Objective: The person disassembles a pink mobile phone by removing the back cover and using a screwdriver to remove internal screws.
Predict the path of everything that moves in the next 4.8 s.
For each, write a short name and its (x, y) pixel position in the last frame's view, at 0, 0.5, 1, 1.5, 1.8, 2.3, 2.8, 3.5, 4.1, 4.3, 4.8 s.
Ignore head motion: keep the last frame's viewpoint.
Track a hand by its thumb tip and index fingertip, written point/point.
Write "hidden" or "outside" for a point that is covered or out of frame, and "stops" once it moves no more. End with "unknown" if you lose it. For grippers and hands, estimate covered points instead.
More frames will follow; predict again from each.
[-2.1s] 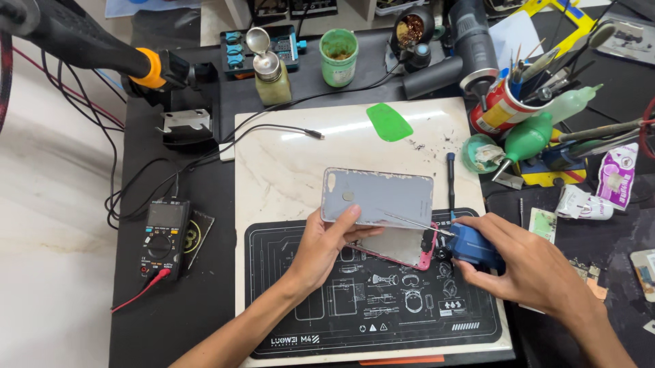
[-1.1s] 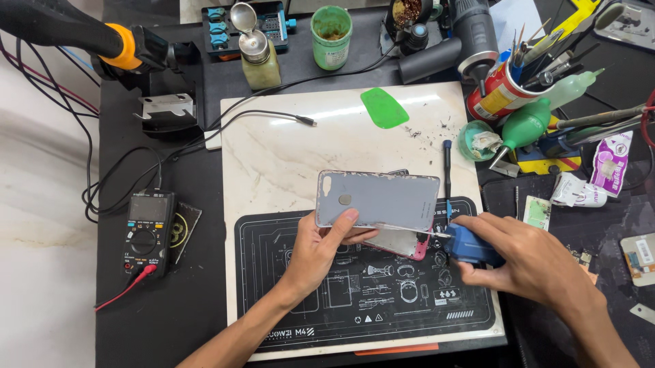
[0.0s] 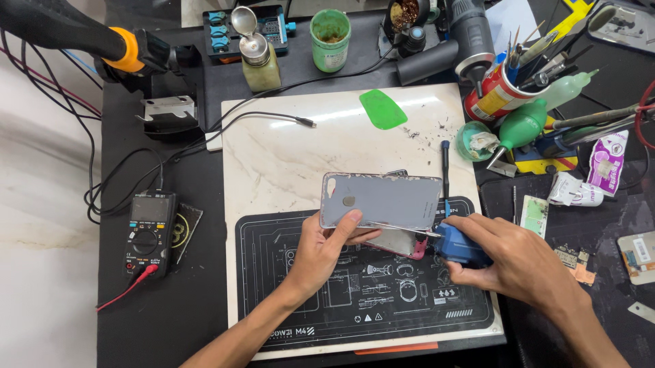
grey phone back cover: (381, 202) (382, 201) (383, 200) (380, 209) (384, 217) (390, 223) (402, 219) stops
blue electric glue remover tool: (463, 246) (453, 251) (450, 250) (470, 239) (484, 235) (491, 240) (498, 245) (505, 262) (537, 222) (535, 220) (548, 212)
left hand: (355, 215)/(372, 210) (350, 207)/(374, 208) (350, 206)/(374, 207) (340, 205)/(375, 207) (357, 212)/(349, 176) (354, 210)/(347, 178) (411, 230)/(405, 220) (384, 263)/(382, 250) (353, 207)/(343, 202) (379, 195)/(374, 185) (430, 143)/(422, 134)
right hand: (444, 268)/(447, 215) (435, 274)/(437, 224) (431, 272)/(435, 223) (448, 257)/(453, 213) (463, 254)/(466, 206) (470, 260)/(469, 210) (483, 267)/(480, 216) (497, 287)/(477, 234) (515, 244)/(517, 201) (511, 242)/(512, 193) (520, 231)/(537, 184)

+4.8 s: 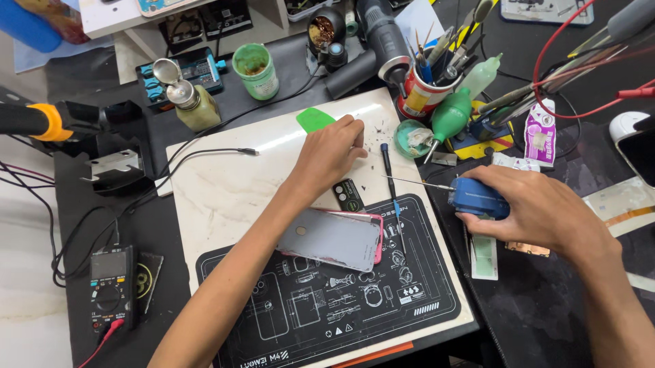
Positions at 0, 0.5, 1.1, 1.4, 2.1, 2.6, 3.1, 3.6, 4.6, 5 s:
grey phone back cover: (329, 239) (329, 239) (327, 243) (318, 249) (266, 210) (267, 214) (257, 210) (240, 210) (234, 219) (234, 208)
blue electric glue remover tool: (480, 198) (482, 199) (475, 205) (475, 209) (426, 234) (418, 240) (418, 245) (406, 248) (401, 251) (414, 247)
left hand: (364, 153)/(354, 146) (352, 156)/(341, 149) (316, 262)/(320, 212) (314, 244)/(304, 228) (291, 222)/(290, 184) (301, 235)/(296, 203) (292, 226)/(284, 194) (285, 221)/(285, 190) (283, 224)/(273, 186) (277, 217)/(271, 180)
right hand: (459, 222)/(467, 174) (460, 220)/(468, 175) (456, 227)/(460, 180) (459, 231)/(458, 185) (412, 256)/(408, 209) (406, 262)/(401, 209) (405, 268)/(399, 217) (391, 267)/(394, 221) (378, 271)/(389, 228) (397, 268)/(399, 224)

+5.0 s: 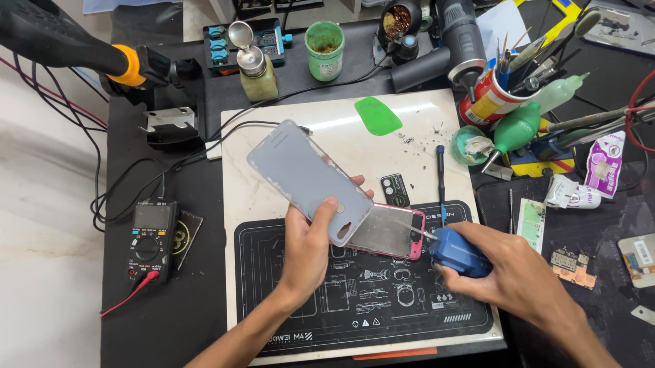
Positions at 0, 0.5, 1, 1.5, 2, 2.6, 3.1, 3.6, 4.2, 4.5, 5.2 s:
grey phone back cover: (310, 181) (330, 193) (339, 200) (343, 203) (350, 206) (354, 209) (355, 210) (354, 209) (351, 208) (352, 208) (307, 184)
blue electric glue remover tool: (461, 254) (448, 252) (439, 256) (438, 255) (440, 253) (440, 252) (441, 251) (440, 252) (439, 254) (440, 255) (453, 251)
left hand: (333, 199)/(328, 161) (350, 208)/(364, 191) (362, 218)/(348, 174) (365, 221)/(351, 178) (371, 225)/(369, 191) (373, 229)/(365, 187) (372, 230)/(363, 189) (373, 229)/(368, 189) (372, 227)/(375, 194) (372, 227)/(367, 187) (329, 194)/(320, 153)
right hand: (440, 272)/(447, 228) (424, 267)/(438, 228) (417, 271)/(429, 233) (416, 270)/(431, 234) (418, 266)/(431, 236) (418, 266)/(429, 234) (419, 265)/(432, 235) (418, 266)/(431, 236) (418, 269)/(428, 233) (418, 270)/(429, 235) (434, 268)/(444, 224)

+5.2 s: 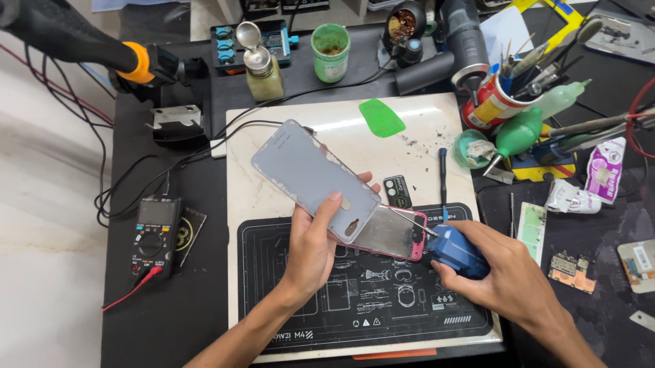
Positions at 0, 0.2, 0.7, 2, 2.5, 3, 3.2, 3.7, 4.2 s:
grey phone back cover: (315, 181) (318, 179) (324, 183) (327, 183) (325, 162) (325, 162) (328, 159) (321, 164) (321, 164)
blue electric glue remover tool: (457, 252) (453, 257) (443, 262) (428, 278) (477, 245) (495, 234) (493, 230) (505, 228) (537, 213)
pink phone body: (382, 231) (382, 231) (382, 231) (382, 231) (382, 231) (382, 231) (382, 231) (403, 226) (415, 222)
left hand: (336, 192)/(328, 151) (335, 190)/(328, 147) (340, 195)/(333, 153) (318, 187)/(356, 173) (330, 165)/(322, 138) (325, 167)/(309, 138) (347, 178)/(339, 139) (382, 246)/(404, 194) (401, 236)/(394, 217)
right hand: (438, 269)/(448, 226) (434, 273)/(446, 231) (426, 280)/(433, 236) (411, 297)/(415, 250) (446, 258)/(461, 222) (462, 244)/(474, 213) (460, 243)/(471, 209) (466, 242)/(479, 206) (493, 223)/(512, 191)

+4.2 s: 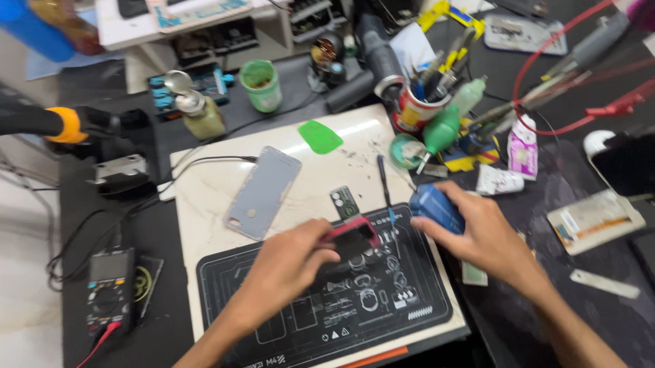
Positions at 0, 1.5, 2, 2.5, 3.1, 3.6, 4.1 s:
blue electric glue remover tool: (438, 210) (564, 290) (534, 291) stops
pink phone body: (338, 239) (330, 259) stops
dark precision screwdriver with silver cap: hidden hidden hidden (436, 97) (449, 139) (395, 236) (392, 248)
left hand: (336, 254)/(328, 236) (344, 289)/(338, 228) (342, 289)/(333, 236) (343, 291)/(328, 230) (335, 272)/(321, 228) (333, 265)/(328, 239) (343, 288)/(339, 240)
right hand: (416, 224)/(428, 192) (532, 264)/(580, 262) (436, 161)/(445, 143) (430, 97)/(436, 94) (468, 146)/(471, 130) (399, 239)/(407, 221) (390, 265)/(408, 243)

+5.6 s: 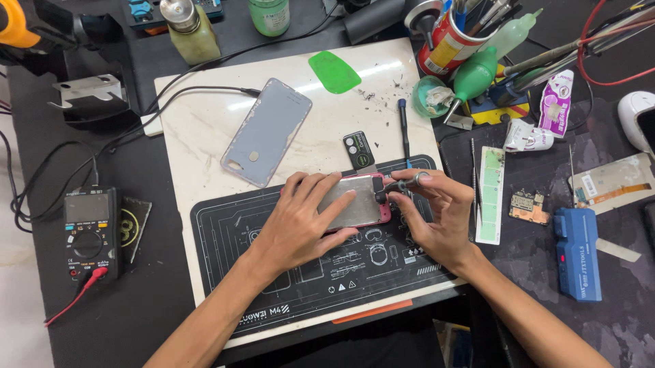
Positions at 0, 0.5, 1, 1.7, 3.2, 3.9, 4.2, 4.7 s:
dark precision screwdriver with silver cap: (404, 184) (396, 191) (386, 186) (392, 182) (389, 183) (386, 192) (445, 170) (536, 198)
left hand: (353, 235)/(350, 193) (353, 236)/(351, 194) (352, 235)/(350, 194) (352, 236)/(349, 193) (350, 226)/(347, 193) (353, 216)/(347, 204) (346, 215)/(349, 204) (391, 217)/(400, 204)
right hand: (395, 200)/(425, 177) (382, 201)/(420, 181) (391, 193)/(391, 183) (380, 198)/(402, 177) (394, 195)/(402, 183) (401, 192)/(417, 177) (462, 169)/(482, 155) (512, 204)/(521, 186)

